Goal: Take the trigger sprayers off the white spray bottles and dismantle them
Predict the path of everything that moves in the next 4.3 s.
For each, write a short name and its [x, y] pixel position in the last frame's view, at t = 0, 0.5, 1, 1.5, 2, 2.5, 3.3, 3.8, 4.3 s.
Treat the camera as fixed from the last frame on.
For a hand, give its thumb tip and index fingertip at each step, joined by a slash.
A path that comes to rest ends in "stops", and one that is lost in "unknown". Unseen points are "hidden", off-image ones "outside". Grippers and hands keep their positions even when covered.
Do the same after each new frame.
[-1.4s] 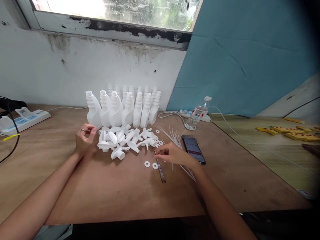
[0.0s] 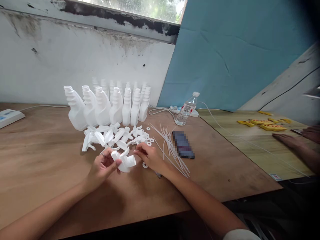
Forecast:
thin white dip tube: hidden hidden hidden hidden hidden hidden [165, 154] [164, 135] [147, 141]
left hand: [120, 159]/[117, 159] [123, 167]/[124, 161] [122, 168]/[126, 163] [124, 168]/[126, 160] [124, 168]/[131, 163] [123, 168]/[130, 164] [123, 168]/[126, 160] [125, 169]/[129, 156] [125, 168]/[132, 158]
right hand: [135, 152]/[136, 152] [134, 160]/[130, 158] [135, 164]/[132, 166] [133, 166]/[127, 164] [130, 167]/[126, 164] [131, 166]/[127, 164] [158, 143]/[160, 146] [166, 129]/[165, 127] [137, 151]/[135, 155]

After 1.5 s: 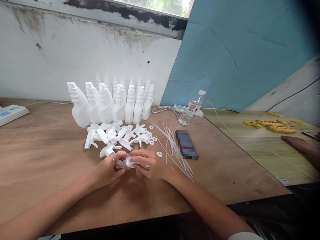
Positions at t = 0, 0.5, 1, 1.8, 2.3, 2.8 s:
thin white dip tube: hidden hidden hidden [168, 154] [169, 134] [150, 140]
left hand: [126, 167]/[128, 158] [126, 166]/[133, 162] [126, 166]/[132, 163] [126, 166]/[128, 158] [127, 168]/[131, 155] [127, 167]/[134, 157]
right hand: [136, 165]/[130, 162] [133, 166]/[129, 163] [133, 165]/[129, 163] [161, 142]/[163, 145] [171, 128]/[170, 126] [140, 150]/[138, 154]

